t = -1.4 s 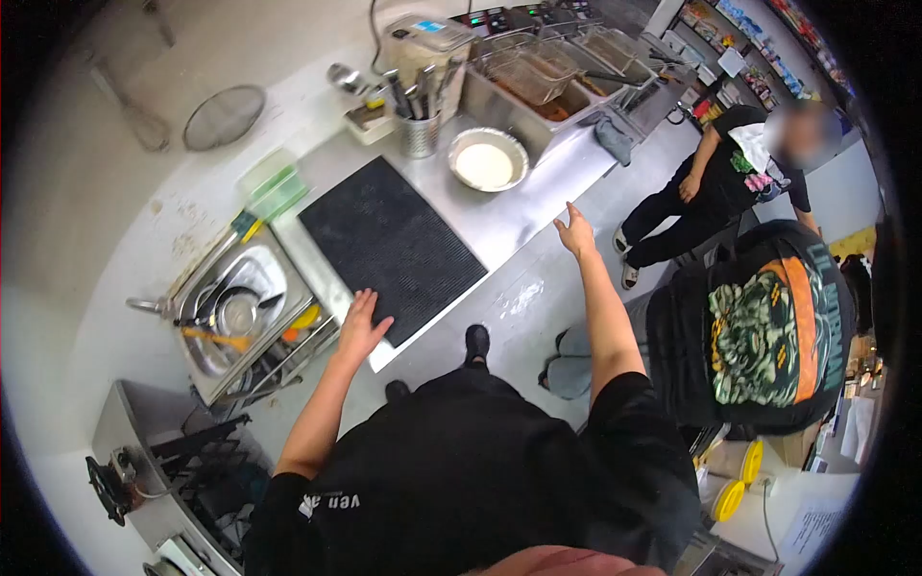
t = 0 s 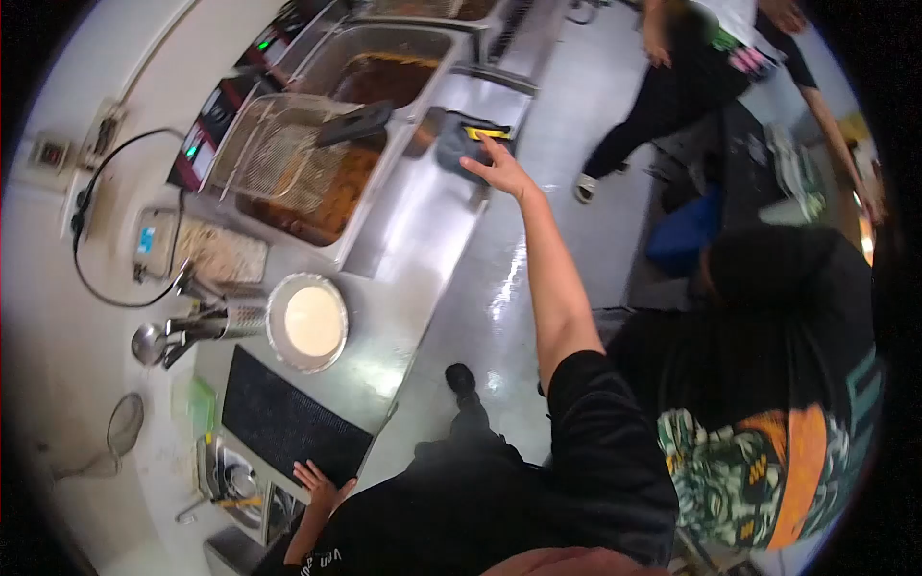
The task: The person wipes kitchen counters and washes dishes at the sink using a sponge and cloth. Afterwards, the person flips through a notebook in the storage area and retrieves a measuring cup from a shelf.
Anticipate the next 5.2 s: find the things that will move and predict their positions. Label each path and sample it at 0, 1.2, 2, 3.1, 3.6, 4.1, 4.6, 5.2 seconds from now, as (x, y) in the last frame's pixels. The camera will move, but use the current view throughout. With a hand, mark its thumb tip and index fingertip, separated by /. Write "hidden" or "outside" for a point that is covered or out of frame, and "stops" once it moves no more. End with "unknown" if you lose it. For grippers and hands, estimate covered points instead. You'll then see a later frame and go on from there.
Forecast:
grey and yellow cloth: (470, 144) (470, 144) (470, 144) (470, 144) (470, 144) (470, 144) (470, 144) (455, 163)
grey and yellow cloth: hidden hidden hidden (743, 157) (748, 157) (645, 131) (556, 81) (467, 116)
left hand: (357, 483)/(304, 462) (331, 471)/(305, 459) (379, 439)/(349, 433) (531, 187)/(512, 183) (554, 184)/(534, 193) (534, 274)/(521, 288) (464, 240)/(456, 225) (458, 186)/(447, 165)
right hand: (464, 162)/(479, 135) (678, 177)/(675, 174) (569, 161)/(566, 166) (743, 156)/(750, 161) (753, 132)/(754, 141) (640, 103)/(628, 115) (544, 63)/(541, 58) (463, 131)/(455, 111)

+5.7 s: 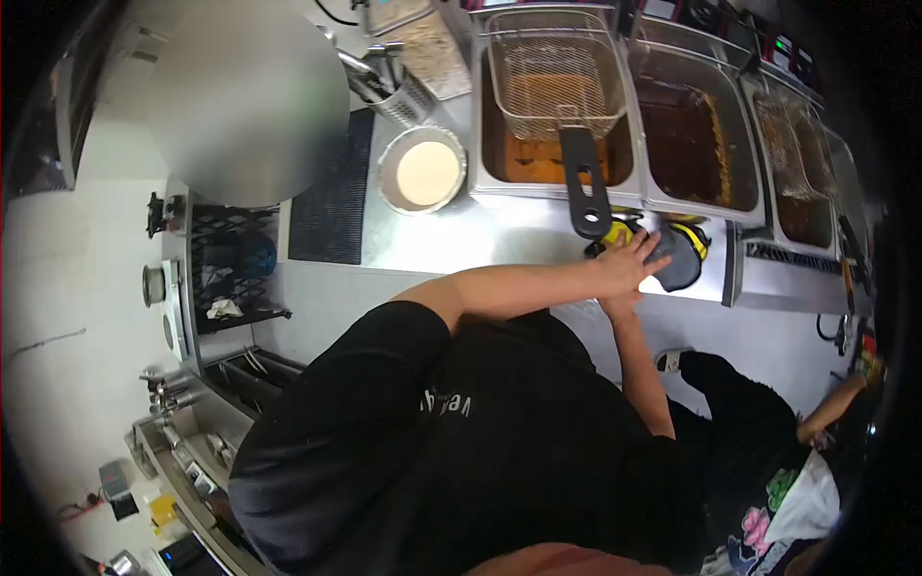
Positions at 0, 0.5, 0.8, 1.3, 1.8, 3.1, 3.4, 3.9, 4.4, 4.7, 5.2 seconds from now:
grey and yellow cloth: (617, 238) (521, 232) (462, 223) (475, 165) (433, 145) hidden hidden (402, 178) (414, 205) (392, 213) (391, 168)
metal bowl of batter: (422, 170) (422, 170) (419, 171) (393, 183) (326, 208) (366, 185) (413, 161) (431, 153) stops
black rubber mat: (331, 202) (331, 202) (331, 202) (331, 202) (331, 202) (331, 202) (331, 202) (331, 202) (346, 191) (343, 190) (252, 189)
left hand: (634, 295)/(663, 256) (424, 246)/(427, 233) (387, 184)/(391, 178) (367, 206)/(372, 191) (308, 235)/(311, 225) (342, 209)/(350, 198) (387, 181)/(396, 170) (404, 166)/(407, 160) (297, 188)/(289, 191) (291, 179)/(304, 186) (217, 193)/(225, 189)
right hand: (596, 269)/(612, 243) (494, 257)/(502, 234) (430, 238)/(444, 212) (441, 183)/(452, 157) (408, 163)/(411, 143) (377, 223)/(376, 202) (431, 195)/(440, 174) (390, 216)/(400, 199) (383, 216)/(396, 197) (360, 220)/(371, 202) (368, 180)/(368, 162)

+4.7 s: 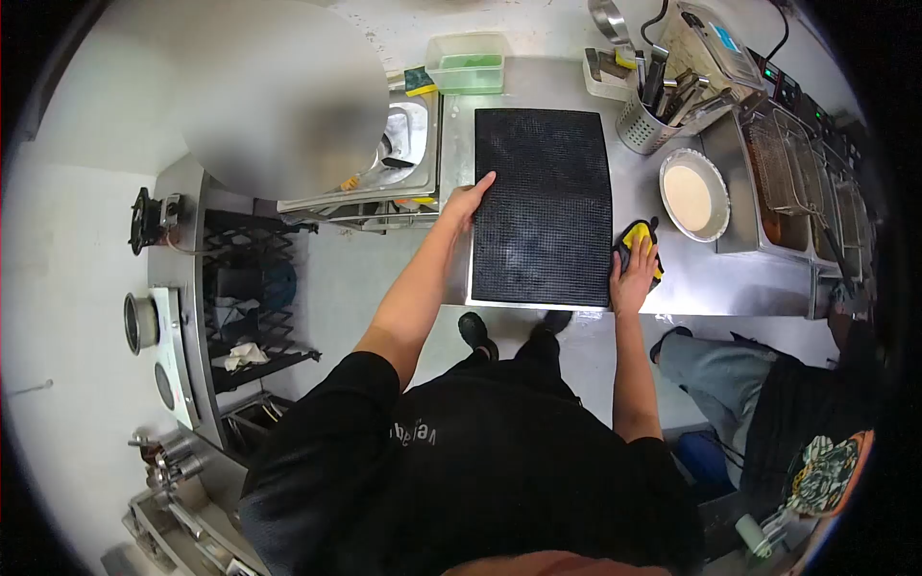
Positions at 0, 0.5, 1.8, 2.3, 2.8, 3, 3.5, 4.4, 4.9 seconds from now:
grey and yellow cloth: (640, 248) (617, 190) (436, 155) (496, 186) (627, 293) (508, 268) (623, 269) (650, 257) (652, 256)
black rubber mat: (543, 207) (461, 173) (217, 165) (192, 165) (203, 154) (209, 152) (244, 111) (512, 230) (524, 218)
left hand: (496, 177)/(486, 192) (433, 167)/(428, 164) (180, 224)/(179, 215) (162, 225)/(161, 218) (165, 223)/(163, 218) (168, 215)/(167, 209) (181, 195)/(180, 187) (461, 213)/(465, 208) (473, 196)/(470, 193)
right hand: (617, 253)/(639, 235) (605, 203)/(616, 183) (450, 170)/(440, 144) (484, 199)/(489, 184) (617, 293)/(626, 277) (492, 281)/(499, 265) (602, 277)/(619, 263) (635, 275)/(647, 248) (636, 272)/(650, 248)

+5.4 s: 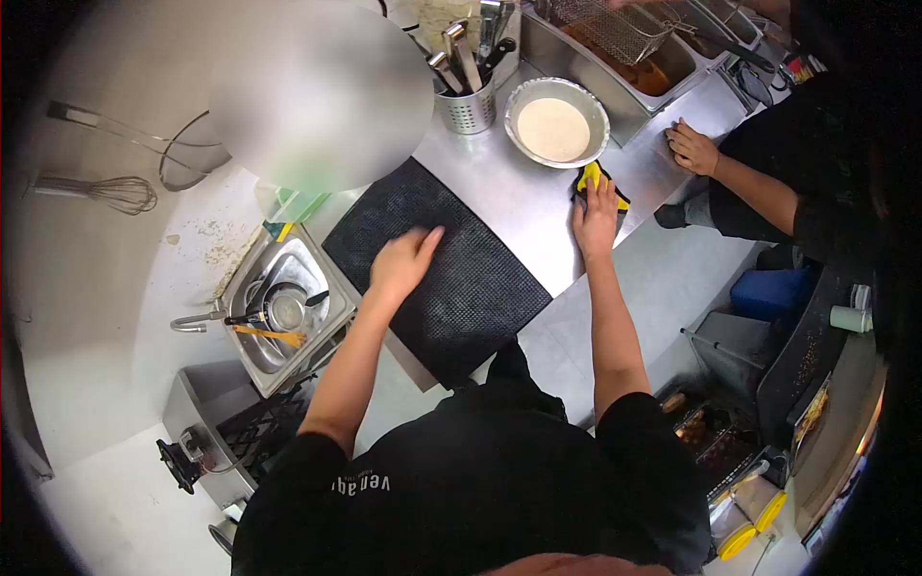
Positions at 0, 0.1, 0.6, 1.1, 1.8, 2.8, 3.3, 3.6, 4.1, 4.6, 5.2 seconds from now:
grey and yellow cloth: (596, 187) (597, 188) (547, 213) (522, 113) (513, 106) (490, 126) (508, 169) (510, 169) (510, 162) (502, 158) (519, 154)
metal bowl of batter: (556, 124) (556, 124) (580, 148) (599, 165) stops
perforated steel holder with utensils: (465, 101) (465, 101) (465, 101) (475, 102) (450, 194) (403, 230) stops
tall clear lidded container: (485, 29) (485, 29) (485, 29) (485, 29) (485, 29) (478, 14) (475, 6) (479, 8) (479, 14) (478, 19) (456, 62)
left hand: (439, 233)/(427, 244) (493, 165)/(490, 169) (559, 178)/(540, 162) (498, 122)/(465, 93) (433, 189)/(426, 185) (456, 150)/(459, 127) outside outside outside outside (509, 23)/(485, 1)
right hand: (581, 204)/(592, 178) (580, 206)/(592, 178) (527, 227)/(538, 198) (500, 127)/(520, 107) (497, 119)/(506, 97) (462, 153)/(486, 123) (495, 202)/(502, 167) (493, 197)/(502, 166) (488, 185)/(504, 159) (482, 186)/(498, 158) (502, 181)/(523, 152)

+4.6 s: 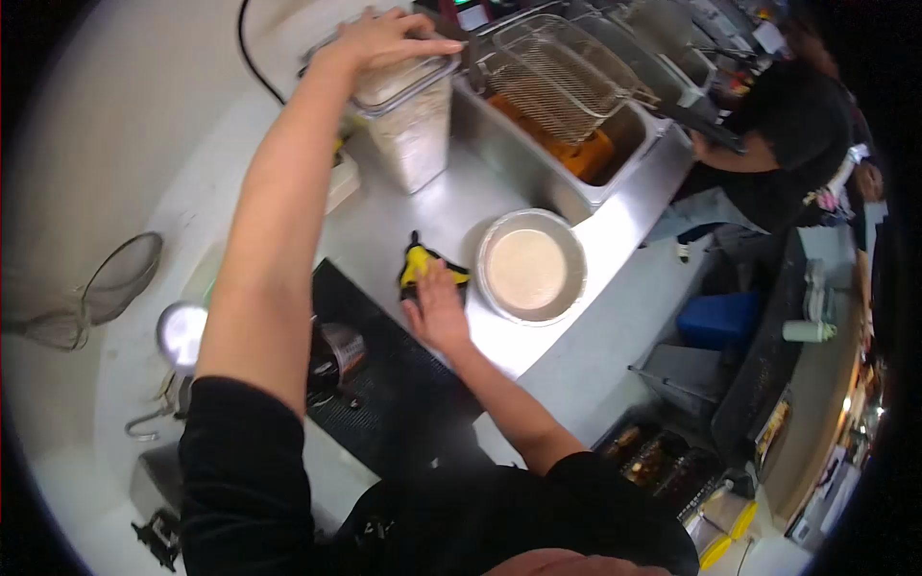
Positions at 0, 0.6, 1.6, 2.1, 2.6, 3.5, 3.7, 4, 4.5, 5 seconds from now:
grey and yellow cloth: (428, 269) (446, 261) (406, 117) (396, 147) (432, 213) (440, 304) (455, 274) (469, 190) (392, 119) (415, 186)
tall clear lidded container: (399, 104) (366, 165) (340, 220) (330, 215) (341, 206) (339, 208) (338, 209) (337, 214) (333, 218) (338, 206)
left hand: (453, 57)/(424, 36) (430, 133)/(404, 95) (392, 201)/(379, 138) (391, 194)/(382, 138) (396, 182)/(371, 136) (396, 179)/(370, 131) (394, 181)/(369, 133) (386, 172)/(367, 138) (380, 181)/(363, 136) (387, 174)/(365, 139)
right hand: (408, 303)/(423, 269) (429, 292)/(451, 259) (383, 129)/(400, 108) (364, 168)/(358, 160) (419, 217)/(414, 204) (413, 345)/(411, 319) (433, 300)/(435, 278) (439, 195)/(454, 177) (368, 140)/(366, 123) (392, 212)/(382, 205)

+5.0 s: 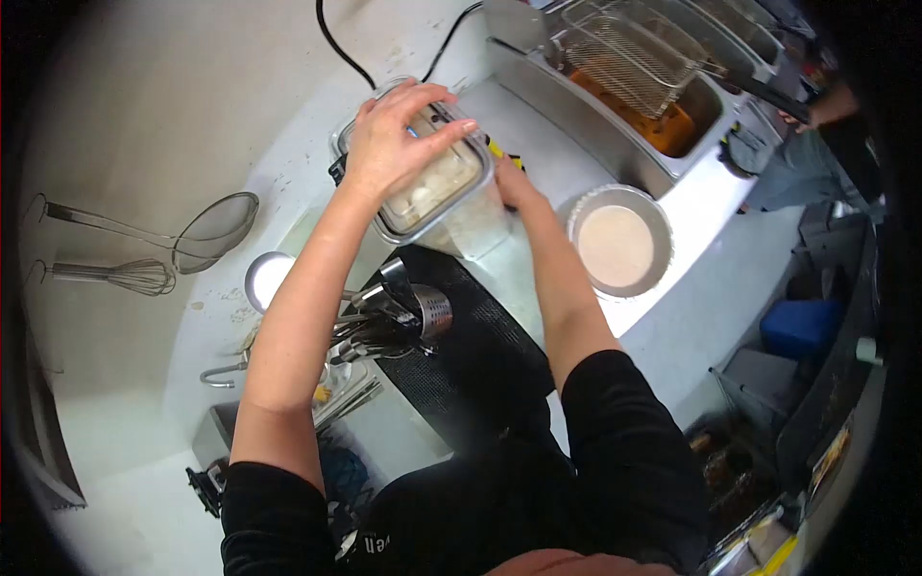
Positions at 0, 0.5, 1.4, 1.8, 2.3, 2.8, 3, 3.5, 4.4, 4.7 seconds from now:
grey and yellow cloth: (503, 158) (539, 236) (536, 242) (535, 239) (525, 201) (482, 172) (479, 170) (481, 168) (434, 125) (429, 159)
tall clear lidded container: (428, 173) (432, 174) (480, 79) (484, 60) (476, 60) stops
small white basket with scraper and yellow tool: hidden hidden (405, 168) (405, 168) (405, 168) (405, 168) (405, 168) (405, 167) (358, 157) (357, 161)
left hand: (466, 133)/(446, 104) (460, 228)/(465, 151) (496, 83)/(516, 42) (490, 71)/(515, 18) (365, 163)/(355, 164) (363, 188)/(350, 183) (375, 191)/(363, 189) (389, 183)/(385, 180) (326, 166)/(327, 157) (329, 165)/(331, 153)
right hand: (481, 182)/(471, 176) (519, 260)/(514, 245) (515, 275)/(524, 243) (519, 270)/(527, 241) (500, 222)/(518, 194) (459, 192)/(473, 167) (455, 193)/(470, 165) (461, 190)/(472, 164) (432, 131)/(432, 124) (408, 167)/(406, 156)

